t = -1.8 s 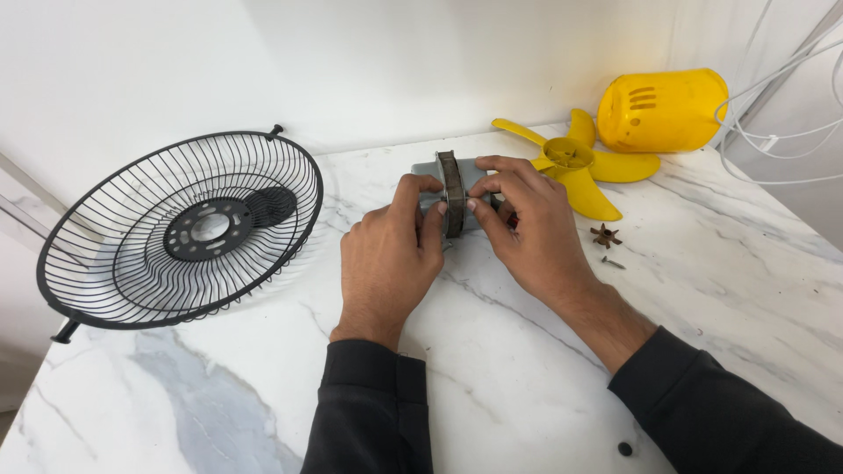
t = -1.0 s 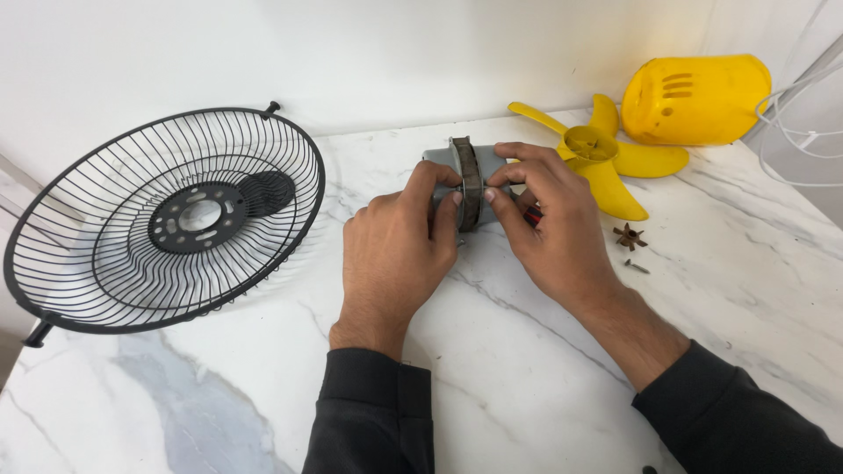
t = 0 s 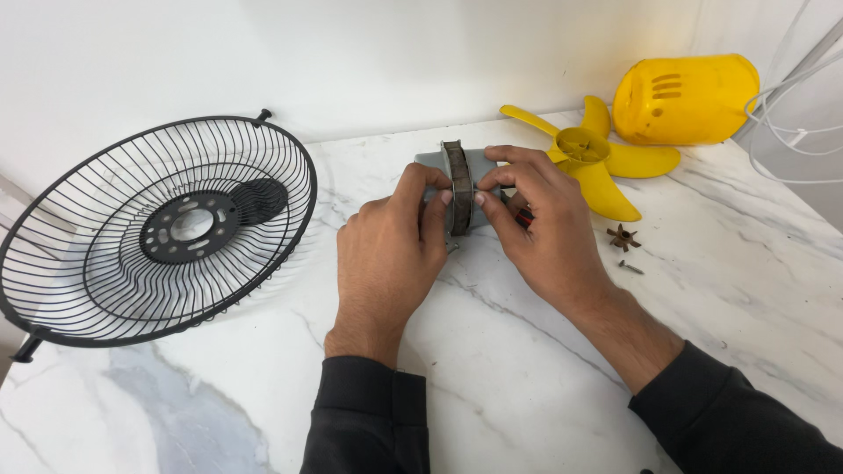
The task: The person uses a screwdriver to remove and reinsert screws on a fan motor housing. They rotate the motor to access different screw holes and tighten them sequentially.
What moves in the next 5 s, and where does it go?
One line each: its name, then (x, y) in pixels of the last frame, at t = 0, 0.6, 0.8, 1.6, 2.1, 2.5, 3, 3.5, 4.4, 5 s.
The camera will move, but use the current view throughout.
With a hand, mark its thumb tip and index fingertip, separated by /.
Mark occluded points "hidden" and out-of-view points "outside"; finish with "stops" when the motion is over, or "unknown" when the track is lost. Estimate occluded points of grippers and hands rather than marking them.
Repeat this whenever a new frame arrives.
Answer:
small metal nut: (450, 191) (448, 192) (447, 194) (452, 193) (451, 190) (452, 191) (452, 193) (451, 188) (427, 186) hidden
left hand: (441, 196)/(437, 188) (441, 200)/(437, 188) (440, 203)/(437, 191) (444, 203)/(438, 192) (442, 199)/(438, 191) (443, 200)/(438, 182) (445, 200)/(439, 192) (442, 199)/(435, 190) (418, 189)/(410, 187) (404, 230)/(398, 231)

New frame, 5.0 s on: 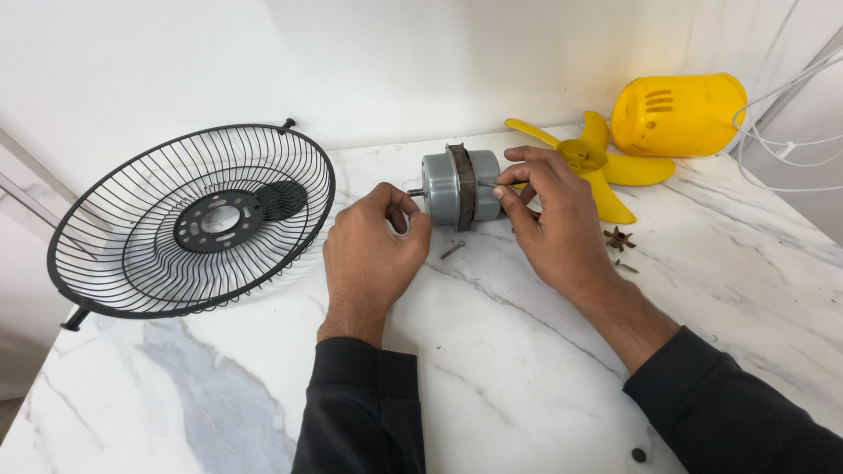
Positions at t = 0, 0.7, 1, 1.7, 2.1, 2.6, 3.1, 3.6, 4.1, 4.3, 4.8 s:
grey metal fan motor: (460, 187) (461, 184) (459, 179) (459, 178) (459, 178) (458, 178) (455, 178) (433, 169) (431, 166) (430, 166) (422, 171)
red and black screwdriver: hidden hidden hidden (508, 205) (508, 205) (508, 205) (508, 205) (503, 197) (506, 191) (509, 173) (516, 159)
long metal bolt: (489, 184) (489, 182) (492, 181) (479, 197) (480, 240) (489, 259) (505, 259) stops
left hand: (416, 223)/(411, 224) (443, 192)/(438, 188) (458, 202)/(456, 196) (445, 210)/(443, 208) (467, 250)/(466, 243) (462, 204)/(435, 173) (488, 198)/(428, 146) (433, 164)/(386, 165) (442, 161)/(386, 156) (451, 169)/(388, 156) (444, 188)/(404, 153)
right hand: (498, 191)/(506, 179) (495, 192)/(506, 185) (498, 189)/(509, 180) (489, 208)/(499, 202) (486, 251)/(494, 245) (479, 239)/(500, 232) (508, 204)/(522, 177) (509, 210)/(527, 188) (510, 211)/(525, 189) (513, 196)/(527, 179) (529, 175)/(534, 169)

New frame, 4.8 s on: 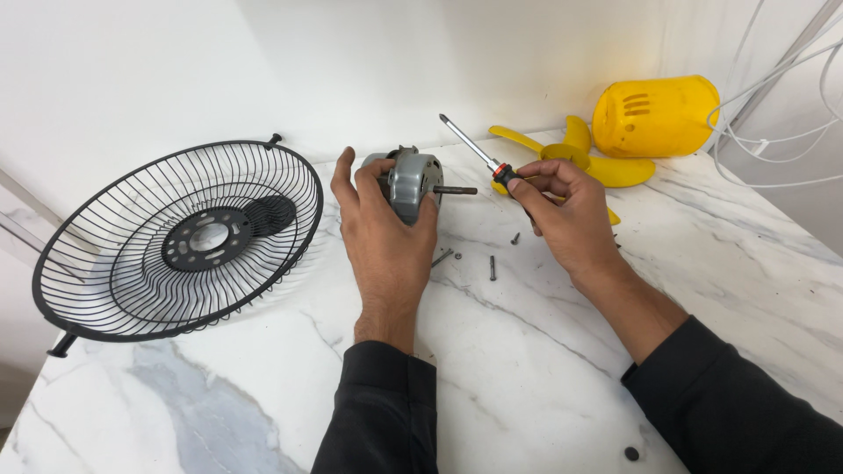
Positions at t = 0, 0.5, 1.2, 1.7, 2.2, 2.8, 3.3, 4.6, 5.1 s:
red and black screwdriver: (499, 170) (482, 170) (509, 166) (511, 168) (514, 168) (515, 170) (517, 166) (511, 159) (518, 161)
left hand: (429, 200)/(389, 167) (427, 200)/(363, 160) (430, 209)/(373, 162) (429, 207)/(372, 162) (439, 206)/(377, 164) (429, 207)/(380, 163) (429, 208)/(378, 166) (424, 187)/(417, 161) (429, 188)/(427, 166)
right hand: (513, 184)/(518, 178) (527, 183)/(534, 160) (585, 145)/(564, 155) (584, 148)/(569, 158) (604, 139)/(573, 155) (593, 143)/(574, 158) (600, 138)/(577, 156) (591, 143)/(569, 149) (609, 137)/(567, 154)

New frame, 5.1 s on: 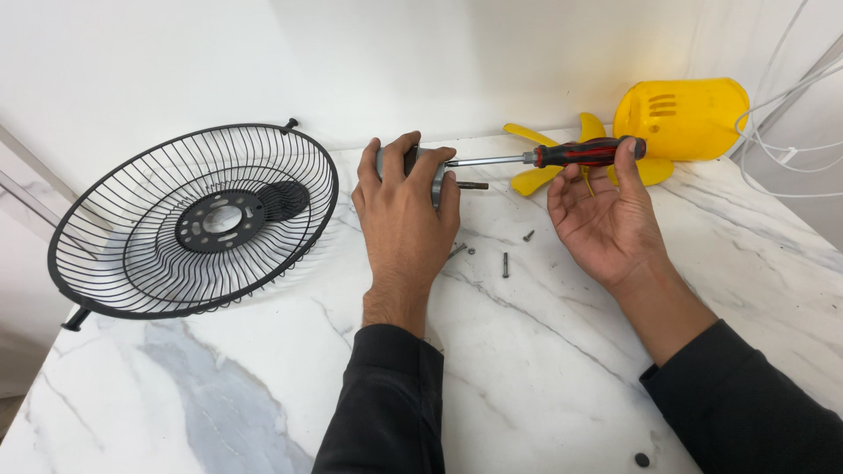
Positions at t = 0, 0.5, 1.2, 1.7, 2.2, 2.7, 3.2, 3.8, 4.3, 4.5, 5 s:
left hand: (448, 180)/(446, 158) (445, 172)/(444, 153) (439, 164)/(438, 151) (441, 167)/(436, 144) (438, 170)/(439, 157) (438, 168)/(438, 154) (440, 171)/(432, 142) (441, 171)/(437, 146) (439, 170)/(437, 151) stops
right hand: (633, 138)/(588, 154) (617, 141)/(587, 139) (617, 142)/(587, 143) (622, 142)/(593, 147) (611, 148)/(590, 142) (617, 143)/(593, 135) (618, 143)/(596, 143) (625, 138)/(594, 143) (606, 142)/(588, 139) (601, 143)/(586, 142) (589, 145)/(575, 163)

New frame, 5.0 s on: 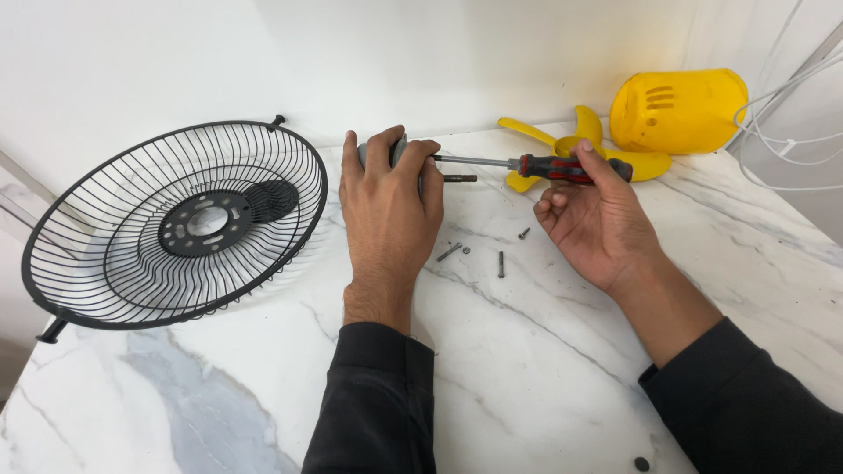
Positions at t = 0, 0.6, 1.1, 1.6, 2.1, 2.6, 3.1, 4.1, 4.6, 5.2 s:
left hand: (429, 165)/(430, 152) (429, 170)/(432, 150) (430, 168)/(430, 148) (427, 167)/(430, 152) (430, 173)/(430, 157) (429, 167)/(429, 151) (432, 169)/(430, 150) (424, 165)/(415, 134) (429, 168)/(427, 144) (427, 171)/(428, 156)
right hand: (583, 140)/(570, 160) (602, 137)/(565, 142) (599, 129)/(563, 153) (603, 134)/(563, 146) (593, 133)/(560, 139) (576, 145)/(566, 152) (596, 131)/(563, 149) (570, 144)/(565, 141) (587, 134)/(570, 138) (595, 132)/(584, 134)

